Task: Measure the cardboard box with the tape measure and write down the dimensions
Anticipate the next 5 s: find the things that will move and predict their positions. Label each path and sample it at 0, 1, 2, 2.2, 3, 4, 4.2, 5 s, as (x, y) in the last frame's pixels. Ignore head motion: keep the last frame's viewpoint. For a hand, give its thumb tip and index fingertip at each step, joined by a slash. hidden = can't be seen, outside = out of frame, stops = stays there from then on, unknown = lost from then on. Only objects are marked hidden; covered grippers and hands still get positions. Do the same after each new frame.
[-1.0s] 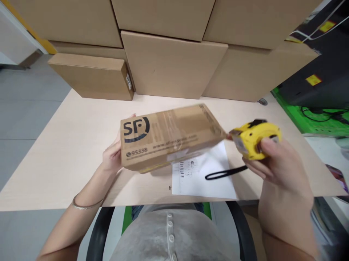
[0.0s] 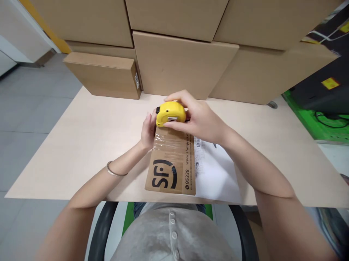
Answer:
SF Express cardboard box: (173, 152) (175, 151) (170, 150) (173, 156) (173, 160) stops
yellow tape measure: (171, 114) (213, 123) (220, 111) (239, 120) (192, 158) stops
black pen: (211, 134) (211, 134) (211, 134) (211, 134) (211, 134) (232, 130) stops
left hand: (150, 108)/(167, 113) (162, 120)/(166, 118) (147, 181)/(126, 152) (132, 144)/(124, 129) (145, 144)/(147, 130) stops
right hand: (165, 126)/(162, 106) (208, 134)/(207, 113) (218, 104)/(213, 110) (231, 114)/(230, 120) (215, 129)/(221, 140) (205, 134)/(214, 138) stops

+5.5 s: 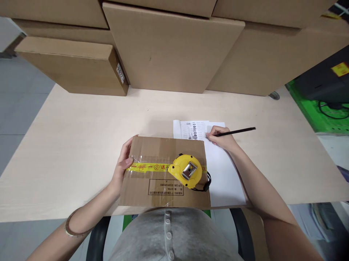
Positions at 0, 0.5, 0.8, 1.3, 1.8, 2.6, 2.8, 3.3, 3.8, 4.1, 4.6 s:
yellow tape measure: (187, 170) (187, 170) (187, 170) (187, 170) (187, 170) (187, 169) (172, 179) (143, 167) (230, 166) (230, 167) (135, 163)
black pen: (233, 132) (234, 132) (234, 132) (235, 131) (233, 128) (203, 133) stops
left hand: (133, 155)/(136, 138) (133, 156)/(136, 138) (134, 156)/(136, 138) (133, 156)/(136, 138) (134, 156)/(137, 138) (118, 154)/(142, 151) (114, 150)/(142, 151) (129, 163)/(142, 151) (131, 163)/(142, 152) (129, 163)/(140, 152) (126, 159)/(137, 147)
right hand: (204, 135)/(213, 138) (206, 134)/(214, 138) (207, 135)/(214, 138) (208, 135)/(216, 137) (207, 134)/(215, 136) (182, 179)/(185, 153) (162, 193)/(166, 166) (139, 177)/(128, 160) (227, 175)/(225, 157) (223, 176)/(220, 160) (131, 176)/(129, 159)

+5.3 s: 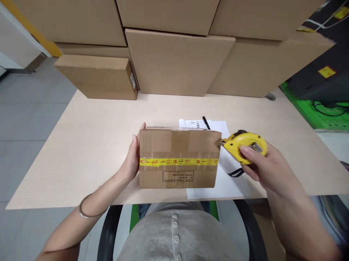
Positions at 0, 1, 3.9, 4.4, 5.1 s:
SF Express cardboard box: (179, 158) (180, 154) (188, 157) (188, 157) (187, 162)
yellow tape measure: (245, 146) hidden (239, 125) (192, 117) (191, 123)
left hand: (135, 133)/(153, 130) (133, 142)/(145, 138) unknown

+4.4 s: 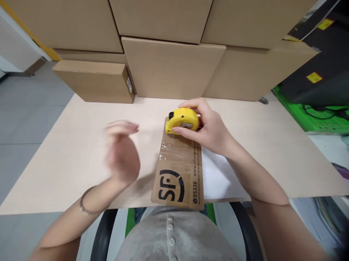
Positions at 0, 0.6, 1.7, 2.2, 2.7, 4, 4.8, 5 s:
SF Express cardboard box: (180, 159) (179, 165) (178, 162) (176, 160) (177, 164) (175, 165) (174, 172) (174, 172)
yellow tape measure: (183, 121) (182, 126) (174, 127) (214, 127) (219, 158) (197, 157) stops
black pen: (199, 128) (199, 128) (199, 128) (199, 128) (199, 128) (213, 124) (222, 131) (222, 129)
right hand: (172, 132)/(177, 111) (178, 132)/(172, 117) (166, 137)/(168, 124) (211, 120)/(207, 128) (212, 154)/(214, 157) (214, 129)/(209, 138) (199, 134)/(209, 139) (200, 134)/(208, 139)

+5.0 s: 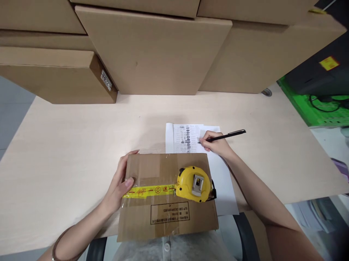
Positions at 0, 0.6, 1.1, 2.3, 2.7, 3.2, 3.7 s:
black pen: (224, 136) (224, 136) (224, 136) (226, 136) (227, 135) (201, 128) (192, 151)
left hand: (132, 174)/(136, 153) (132, 175)/(136, 152) (131, 175)/(136, 153) (131, 175)/(135, 152) (131, 175)/(135, 152) (133, 173)/(135, 149) (134, 173)/(128, 145)
right hand: (197, 140)/(206, 144) (197, 140)/(206, 144) (198, 140)/(208, 144) (201, 141)/(210, 143) (202, 140)/(211, 142) (195, 135)/(208, 144) (196, 185)/(192, 154)

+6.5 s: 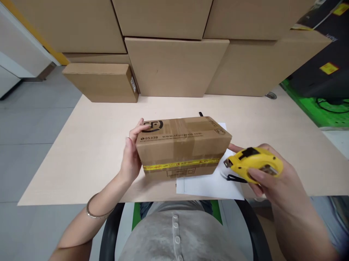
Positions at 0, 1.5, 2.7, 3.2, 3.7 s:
SF Express cardboard box: (183, 145) (181, 152) (188, 153) stops
yellow tape measure: (254, 164) (249, 152) (217, 109) (186, 117) (217, 119)
left hand: (126, 136)/(147, 129) (141, 145)/(148, 139) (182, 208)/(178, 152) (138, 130)/(162, 115) (170, 125)/(174, 121)
right hand: (240, 167)/(251, 166) (239, 160)/(234, 146) (209, 110)/(212, 114) (177, 131)/(178, 114) (207, 131)/(206, 118)

